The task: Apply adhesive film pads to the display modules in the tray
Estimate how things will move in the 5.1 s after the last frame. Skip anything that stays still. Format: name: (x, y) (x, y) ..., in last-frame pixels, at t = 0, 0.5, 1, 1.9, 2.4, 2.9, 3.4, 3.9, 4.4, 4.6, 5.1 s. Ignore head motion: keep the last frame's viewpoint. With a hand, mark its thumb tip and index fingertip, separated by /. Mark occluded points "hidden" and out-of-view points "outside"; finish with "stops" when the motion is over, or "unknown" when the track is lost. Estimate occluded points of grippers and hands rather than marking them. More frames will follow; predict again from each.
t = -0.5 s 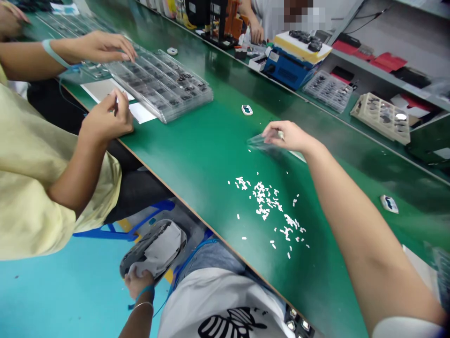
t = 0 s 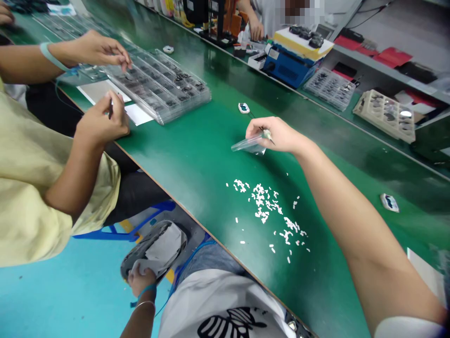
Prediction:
small clear plastic bag: (250, 145) (257, 169) (270, 199) (276, 167) (279, 194) (301, 214) (317, 228) (324, 256) (306, 257) (322, 247) (316, 221)
black tweezers with taped grip: (267, 135) (277, 155) (283, 185) (298, 155) (302, 186) (332, 211) (347, 228) (354, 252) (333, 258) (355, 257) (348, 229)
white backing paper strip: (163, 247) (162, 248) (165, 249) (163, 248) (166, 249) (167, 249) (166, 225) (208, 251) (225, 267) (223, 265) (225, 270)
pile of small white paper scraps: (267, 205) (269, 209) (271, 210) (273, 214) (275, 217) (272, 218) (272, 218) (272, 218) (267, 218) stops
left hand: (146, 257)/(138, 256) (143, 259)/(139, 258) (152, 259)/(143, 258) (153, 260)/(145, 259) (153, 259)/(145, 258) (156, 249)/(148, 246) (152, 231)/(153, 227) (189, 248)/(198, 235) (209, 253)/(222, 247) (209, 248)/(223, 249) (207, 251)/(222, 240)
right hand: (258, 144)/(249, 142) (269, 168)/(259, 168) (280, 188)/(271, 190) (281, 167)/(273, 166) (293, 189)/(284, 188) (314, 210)/(306, 204) (328, 227)/(322, 220) (339, 255)/(333, 244) (317, 258)/(314, 245) (323, 250)/(322, 238) (316, 227)/(315, 215)

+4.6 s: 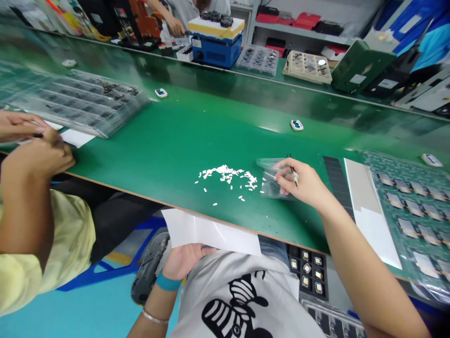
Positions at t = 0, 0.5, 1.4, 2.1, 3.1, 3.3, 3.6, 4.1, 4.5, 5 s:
small clear plastic bag: (273, 178) (263, 161) (245, 181) (246, 163) (245, 152) (220, 169) (213, 153) (203, 152) (198, 167) (186, 181)
black tweezers with taped grip: (294, 173) (284, 155) (266, 173) (263, 160) (264, 144) (238, 159) (228, 141) (216, 140) (214, 152) (195, 161)
pile of small white paper scraps: (228, 177) (228, 177) (221, 189) (217, 195) (217, 195) (215, 198) (211, 205) stops
left hand: (193, 226)/(206, 221) (191, 228)/(198, 212) (193, 229)/(198, 208) (195, 229)/(203, 209) (192, 227)/(202, 208) (190, 227)/(201, 207) (186, 226)/(198, 209) (188, 226)/(197, 208) (188, 227)/(198, 213) (187, 229)/(205, 217)
right hand: (273, 179)/(272, 172) (264, 165)/(262, 157) (251, 184)/(242, 174) (253, 167)/(245, 159) (248, 153)/(244, 146) (229, 168)/(222, 164) (220, 155)/(212, 151) (210, 152)/(201, 150) (206, 165)/(196, 165) (197, 173)/(182, 180)

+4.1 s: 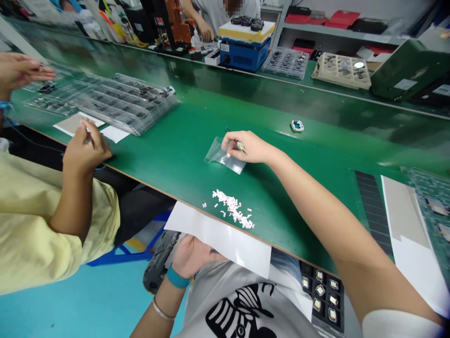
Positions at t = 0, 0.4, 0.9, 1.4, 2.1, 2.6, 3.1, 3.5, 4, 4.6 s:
small clear plastic bag: (224, 156) (219, 170) (206, 183) (204, 186) (236, 211) (243, 219) (233, 207) (223, 203) (289, 167) (245, 210)
black tweezers with taped grip: (238, 145) (236, 157) (217, 165) (214, 168) (248, 195) (265, 208) (254, 196) (239, 190) (316, 161) (272, 204)
white backing paper strip: (219, 237) (216, 240) (221, 244) (224, 247) (237, 255) (241, 258) (236, 258) (231, 259) (229, 258) (225, 252)
pile of small white paper scraps: (232, 207) (232, 207) (232, 207) (232, 207) (243, 224) (242, 233) (227, 229) (223, 235) stops
left hand: (203, 227)/(213, 211) (203, 228)/(214, 216) (201, 230)/(220, 221) (202, 230)/(220, 221) (208, 233)/(229, 223) (211, 232)/(232, 226) (208, 229)/(223, 220) (207, 229)/(219, 220) (207, 232)/(217, 218) (208, 230)/(214, 217)
right hand: (232, 157)/(222, 154) (227, 169)/(217, 169) (218, 177)/(203, 182) (217, 177)/(203, 185) (253, 198)/(240, 206) (260, 213)/(251, 215) (243, 205)/(234, 202) (233, 203)/(223, 202) (296, 170)/(290, 165) (263, 205)/(253, 201)

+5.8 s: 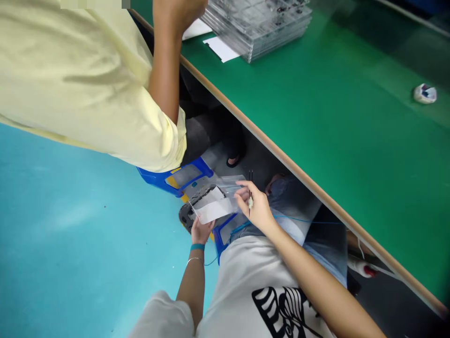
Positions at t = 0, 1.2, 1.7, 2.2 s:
black tweezers with taped grip: (250, 194) (262, 205) (309, 265) outside
white backing paper strip: (214, 210) (233, 202) (283, 220) hidden
left hand: (200, 212)/(205, 209) (209, 190)/(218, 194) (227, 192)/(230, 194) outside
right hand: (237, 196)/(236, 185) (249, 207)/(250, 188) (293, 251)/(275, 245) outside

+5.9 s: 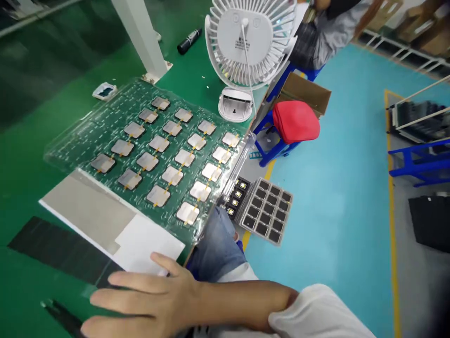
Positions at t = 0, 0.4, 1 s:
right hand: outside/(86, 333) (100, 332)/(75, 309) (105, 336)/(88, 292)

